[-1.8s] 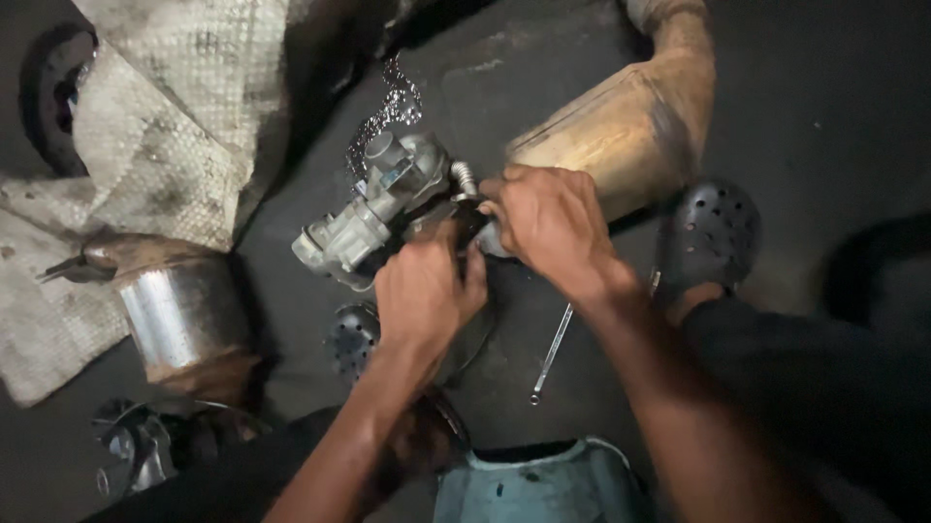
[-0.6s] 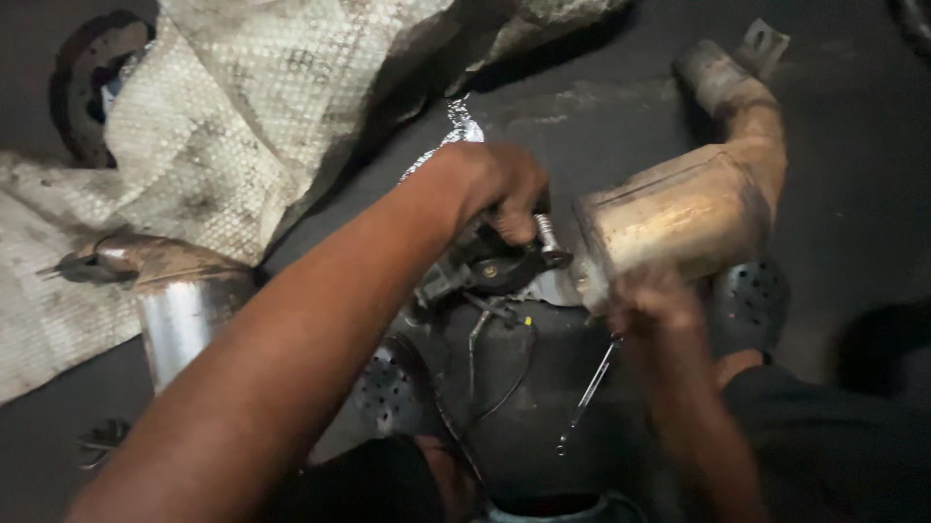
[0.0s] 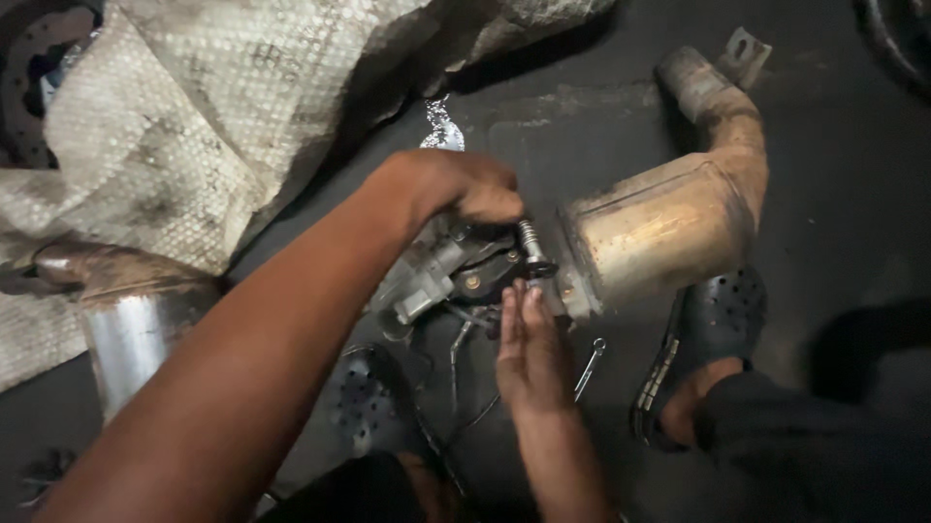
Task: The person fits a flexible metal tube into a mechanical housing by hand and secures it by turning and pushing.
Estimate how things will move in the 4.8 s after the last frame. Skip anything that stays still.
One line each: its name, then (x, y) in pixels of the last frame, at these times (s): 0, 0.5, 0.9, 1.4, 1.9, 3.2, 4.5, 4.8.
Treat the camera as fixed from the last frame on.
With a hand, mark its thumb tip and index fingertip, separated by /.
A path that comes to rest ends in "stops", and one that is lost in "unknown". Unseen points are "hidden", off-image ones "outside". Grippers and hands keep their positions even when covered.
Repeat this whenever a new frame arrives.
turbo housing with rusty catalytic converter: (582, 254) (586, 251) (580, 251) (575, 248) (581, 251) (584, 249) (553, 249) (555, 247)
flexible corrugated metal tube with flange: (531, 244) (539, 242) (537, 242) (532, 248) (540, 238) hidden (498, 217) (496, 215)
left hand: (501, 217)/(488, 218) (518, 222)/(498, 215) (542, 245)/(505, 219) (546, 252)/(510, 214) (552, 244)/(512, 209) (559, 247)/(507, 217) (312, 160)/(334, 185) (458, 302)/(447, 279)
right hand: (541, 296)/(522, 283) (539, 298)/(539, 284) (540, 274)/(530, 266) (523, 280)/(524, 267) (531, 261)/(532, 256) (517, 245)/(522, 237) (482, 265)/(493, 224) (482, 266)/(487, 224)

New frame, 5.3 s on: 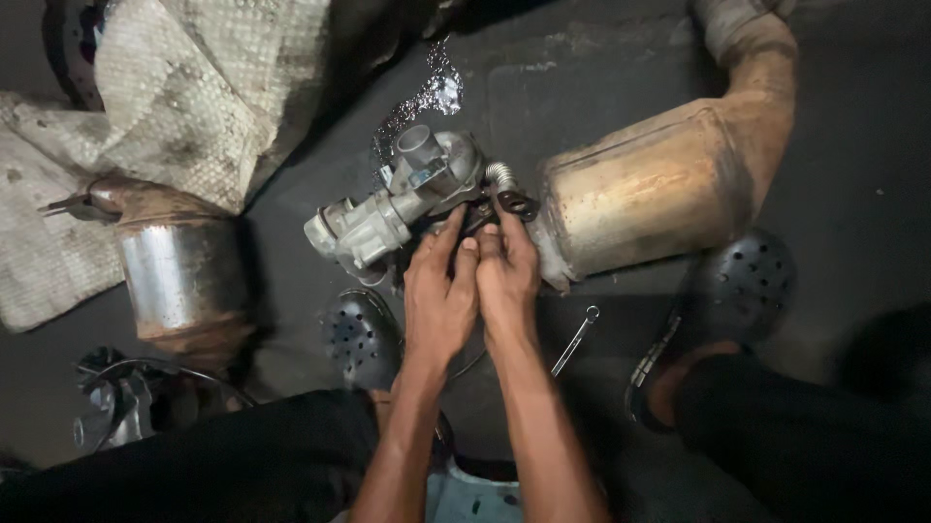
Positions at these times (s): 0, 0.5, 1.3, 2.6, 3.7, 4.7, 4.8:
turbo housing with rusty catalytic converter: (559, 215) (559, 218) (559, 214) (562, 215) (570, 195) (558, 197) (555, 198)
flexible corrugated metal tube with flange: (502, 180) (500, 180) (504, 176) (505, 177) (534, 154) (493, 167) (487, 164)
left hand: (467, 242)/(457, 209) (469, 239)/(461, 205) (478, 230)/(475, 202) (452, 211)/(465, 223) (409, 254)/(458, 254) (464, 262)/(461, 236) (458, 263)/(452, 226)
right hand: (488, 231)/(490, 189) (487, 229)/(487, 193) (488, 233)/(490, 192) (491, 186)/(477, 208) (503, 181)/(506, 178) (494, 195)/(516, 166) (484, 189)/(507, 165)

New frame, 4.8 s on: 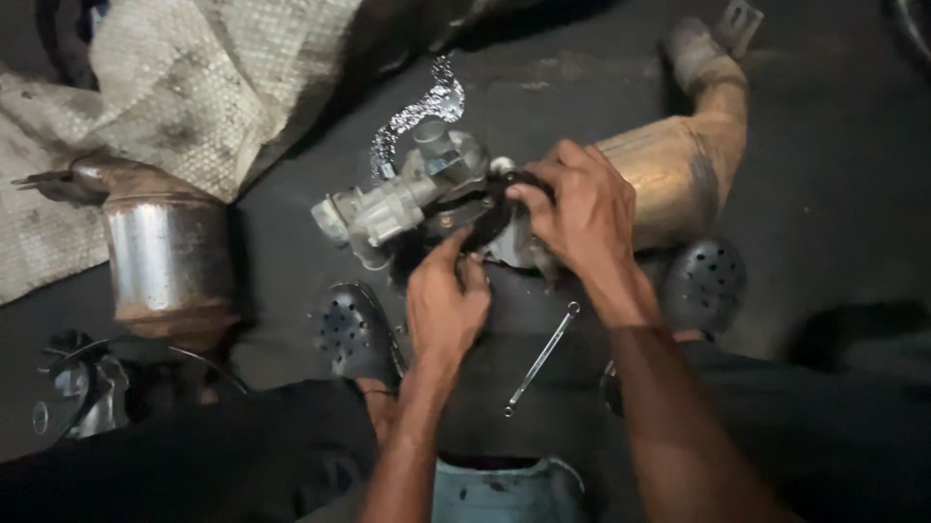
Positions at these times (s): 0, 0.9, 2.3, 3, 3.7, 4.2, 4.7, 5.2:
turbo housing with rusty catalytic converter: (564, 203) (569, 205) (571, 204) (578, 203) (556, 212) (561, 193) (551, 211) (596, 225)
flexible corrugated metal tube with flange: (503, 171) (501, 170) (502, 171) (506, 174) (501, 177) (497, 151) (492, 167) (528, 211)
left hand: (473, 258)/(467, 225) (432, 251)/(460, 201) (446, 245)/(466, 199) (416, 196)/(371, 154) (436, 238)/(411, 156) (430, 223)/(393, 151) (428, 225)/(400, 155) (490, 288)/(437, 245)
right hand: (505, 191)/(525, 173) (508, 193)/(528, 170) (509, 195)/(531, 175) (517, 198)/(537, 178) (775, 159)/(730, 164) (820, 68)/(761, 74) (809, 64)/(751, 58) (773, 12)/(723, 46)

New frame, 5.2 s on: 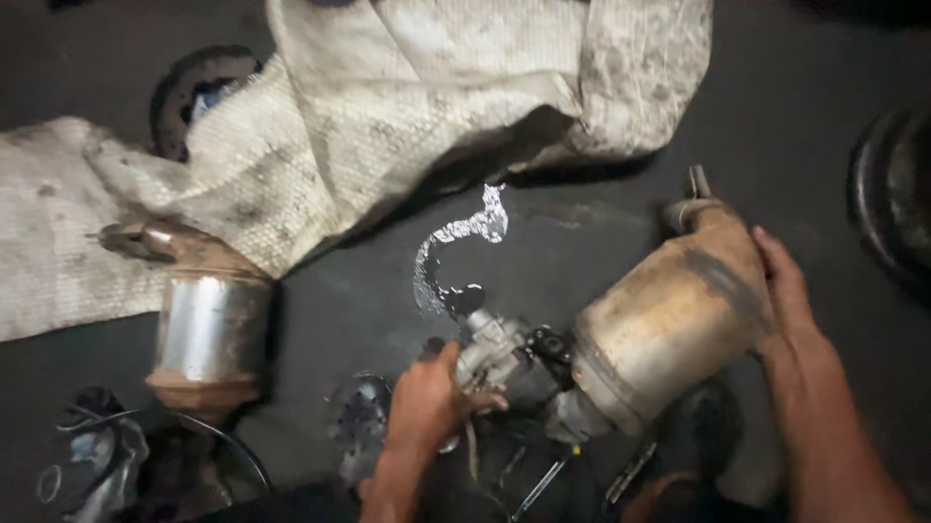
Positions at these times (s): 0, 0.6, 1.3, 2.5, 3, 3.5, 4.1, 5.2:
turbo housing with rusty catalytic converter: (604, 366) (588, 352) (577, 355) (582, 351) (588, 353) (578, 341) (580, 329) (585, 359)
flexible corrugated metal tube with flange: (544, 340) (520, 315) (505, 323) (509, 325) (517, 330) (505, 323) (506, 311) (523, 324)
left hand: (504, 408)/(456, 355) (486, 400)/(440, 346) (521, 415)/(486, 342) (523, 414)/(505, 345) (514, 417)/(492, 321) (497, 402)/(488, 311) (493, 397)/(481, 319) (508, 419)/(511, 351)
right hand: (756, 230)/(714, 237) (580, 269)/(595, 243) (516, 327)/(531, 308) (524, 327)/(528, 304) (530, 337)/(534, 324) (517, 329)/(522, 317) (520, 310)/(529, 292) (537, 328)/(549, 312)

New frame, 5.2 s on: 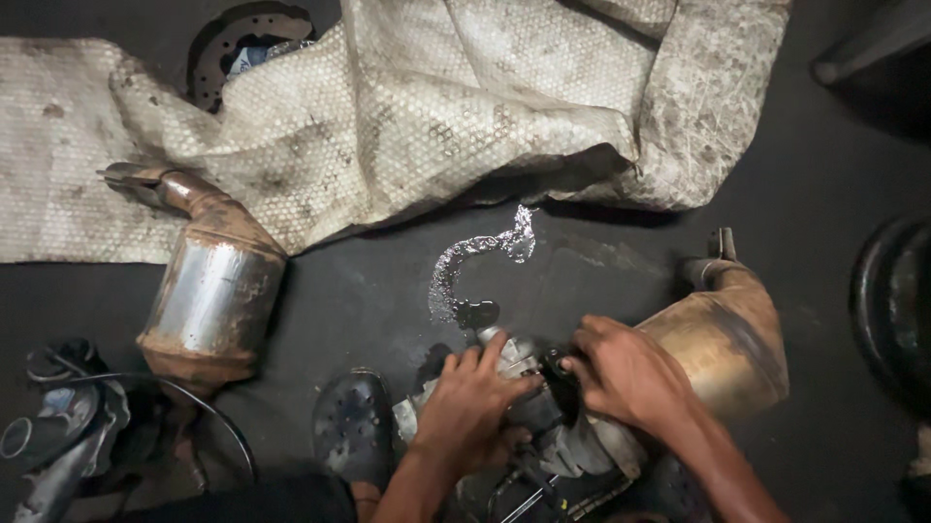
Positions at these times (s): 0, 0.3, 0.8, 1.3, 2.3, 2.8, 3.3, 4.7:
turbo housing with rusty catalytic converter: (611, 407) (614, 410) (616, 413) (617, 405) (614, 409) (614, 411) (622, 423) (618, 393)
flexible corrugated metal tube with flange: (556, 359) (562, 364) (562, 359) (551, 354) (553, 356) (549, 356) (569, 383) (553, 354)
left hand: (522, 447)/(538, 381) (523, 441)/(535, 384) (522, 446)/(533, 378) (513, 446)/(537, 383) (515, 451)/(521, 377) (512, 452)/(537, 385) (523, 436)/(547, 387) (496, 414)/(533, 375)
right hand: (570, 366)/(582, 352) (568, 367)/(579, 348) (575, 362)/(587, 352) (567, 360)/(576, 346) (568, 361)/(576, 350) (565, 361)/(574, 344) (586, 383)/(596, 368) (569, 357)/(572, 343)

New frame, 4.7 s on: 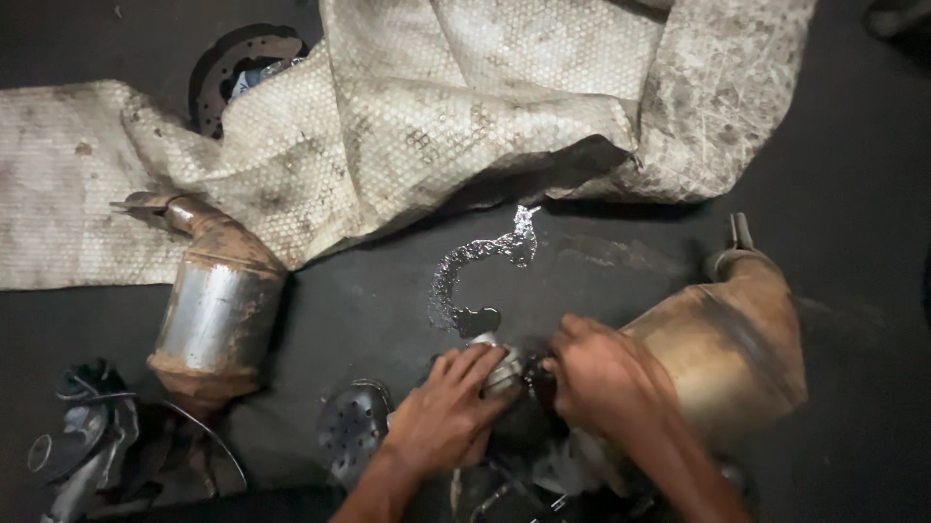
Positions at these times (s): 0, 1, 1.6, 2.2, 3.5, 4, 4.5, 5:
left hand: (482, 425)/(519, 386) (494, 422)/(519, 384) (483, 425)/(515, 386) (486, 416)/(521, 384) (483, 417)/(499, 378) (500, 439)/(506, 353) (500, 435)/(529, 356) (509, 428)/(498, 328)
right hand: (552, 368)/(559, 353) (550, 365)/(560, 351) (545, 365)/(555, 352) (547, 363)/(558, 341) (534, 362)/(551, 342) (536, 375)/(540, 348) (538, 371)/(546, 349) (535, 377)/(549, 352)

